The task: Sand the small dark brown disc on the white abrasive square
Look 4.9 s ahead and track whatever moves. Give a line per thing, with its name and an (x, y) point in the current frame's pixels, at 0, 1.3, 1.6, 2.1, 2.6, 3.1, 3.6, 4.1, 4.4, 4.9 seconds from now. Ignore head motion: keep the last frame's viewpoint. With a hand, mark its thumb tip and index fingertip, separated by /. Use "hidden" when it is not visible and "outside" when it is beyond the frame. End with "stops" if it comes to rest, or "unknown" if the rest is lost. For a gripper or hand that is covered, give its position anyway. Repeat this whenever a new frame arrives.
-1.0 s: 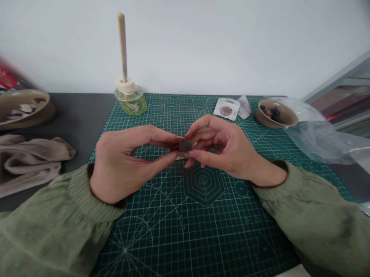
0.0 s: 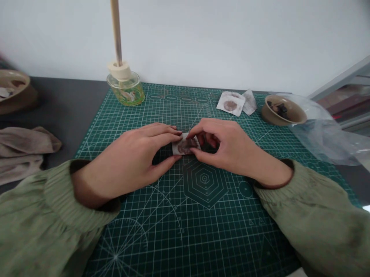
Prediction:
small dark brown disc: (189, 144) (189, 147) (190, 148) (183, 148) (187, 141) (192, 147) (194, 134) (190, 146) stops
left hand: (177, 153)/(188, 144) (180, 153)/(187, 145) (180, 152)/(186, 145) (179, 152)/(187, 145) (180, 152)/(186, 145) (180, 153)/(186, 143) (182, 149)/(192, 135) (181, 143)/(190, 142) (184, 144)/(190, 144) (180, 143)/(190, 144)
right hand: (192, 149)/(187, 142) (187, 150)/(186, 147) (186, 151)/(184, 147) (184, 151)/(182, 146) (188, 146)/(186, 141) (184, 151)/(186, 145) (185, 154)/(192, 132) (192, 175)/(190, 137) (189, 175)/(191, 136) (181, 169)/(184, 131)

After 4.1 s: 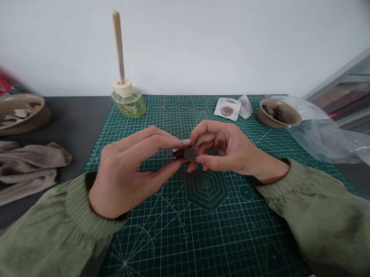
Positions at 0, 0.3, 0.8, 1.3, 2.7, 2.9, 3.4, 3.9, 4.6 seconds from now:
right hand: (192, 181)/(189, 146) (190, 181)/(190, 145) (182, 176)/(183, 141) (184, 174)/(190, 140) (182, 165)/(191, 143) (185, 147)/(192, 135) (185, 158)/(191, 136) (183, 167)/(188, 136) (182, 154)/(192, 150)

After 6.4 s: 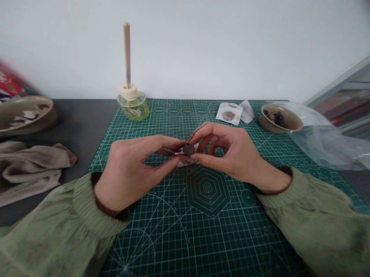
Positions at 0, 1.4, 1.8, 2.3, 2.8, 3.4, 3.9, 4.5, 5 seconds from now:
small dark brown disc: (188, 149) (190, 154) (186, 155) (190, 155) (184, 158) (186, 157) (189, 153) (193, 152) (191, 161)
left hand: (184, 151)/(184, 146) (183, 161)/(183, 149) stops
right hand: (184, 162)/(189, 148) (189, 156)/(189, 152) (185, 156)/(185, 153) (184, 156)/(186, 154) (182, 159)/(182, 154) (188, 157)/(186, 154) (189, 156)/(187, 152) (189, 157)/(189, 154) (187, 161)/(188, 158)

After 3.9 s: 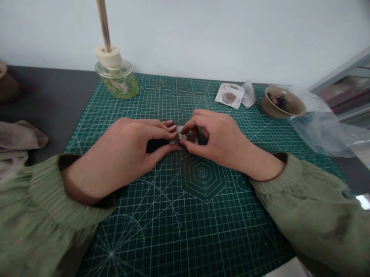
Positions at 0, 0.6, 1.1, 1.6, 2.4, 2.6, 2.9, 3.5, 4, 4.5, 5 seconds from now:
small dark brown disc: (183, 138) (186, 137) (184, 147) (185, 132) (186, 138) (186, 137) (186, 138) (187, 140) (187, 142) stops
left hand: (174, 146)/(180, 143) (177, 146)/(180, 144) (176, 149)/(180, 143) (178, 141)/(183, 132) (178, 138)/(183, 138) (180, 139)/(186, 139) (184, 140)/(183, 137) (187, 151)/(184, 138) (189, 156)/(184, 140) (188, 163)/(182, 140) (188, 161)/(178, 142)
right hand: (182, 141)/(181, 137) (182, 142)/(182, 139) (180, 146)/(181, 143) (178, 152)/(185, 133) (182, 169)/(185, 132) (184, 168)/(187, 131) (183, 170)/(189, 131) (187, 171)/(190, 134) (187, 175)/(191, 137) (190, 170)/(192, 135) (194, 175)/(190, 135)

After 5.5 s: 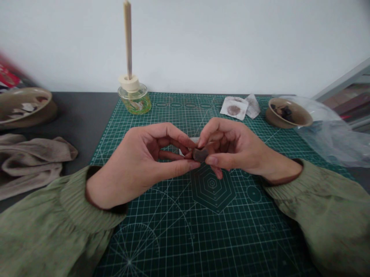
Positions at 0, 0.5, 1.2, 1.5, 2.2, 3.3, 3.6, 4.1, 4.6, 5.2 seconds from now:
small dark brown disc: (200, 155) (202, 145) (200, 151) (200, 153) (200, 150) (199, 150) (199, 150) stops
left hand: (202, 170)/(192, 151) (201, 160)/(194, 147) (200, 155)/(197, 150) (195, 157)/(198, 159) (191, 151)/(201, 149) (191, 150)/(204, 151) (189, 148)/(200, 150) (185, 146)/(194, 148) (187, 146)/(196, 148) (189, 147)/(197, 148)
right hand: (208, 184)/(202, 147) (204, 172)/(203, 139) (209, 184)/(204, 144) (200, 175)/(201, 144) (203, 155)/(204, 137) (198, 157)/(202, 137) (201, 163)/(203, 137) (199, 175)/(201, 140) stops

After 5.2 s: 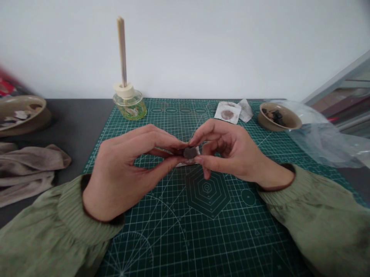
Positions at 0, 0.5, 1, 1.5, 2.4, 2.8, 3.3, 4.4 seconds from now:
left hand: (182, 153)/(189, 154) (182, 154)/(187, 155) (178, 160)/(184, 152) (181, 161)/(188, 154) (180, 162)/(188, 156) (180, 162)/(188, 153) (181, 162)/(189, 152) (184, 155)/(188, 155)
right hand: (191, 180)/(193, 146) (187, 179)/(191, 148) (190, 157)/(185, 150) (189, 156)/(186, 152) (188, 158)/(188, 156) (188, 160)/(187, 156) (188, 158)/(188, 155) (191, 181)/(191, 149)

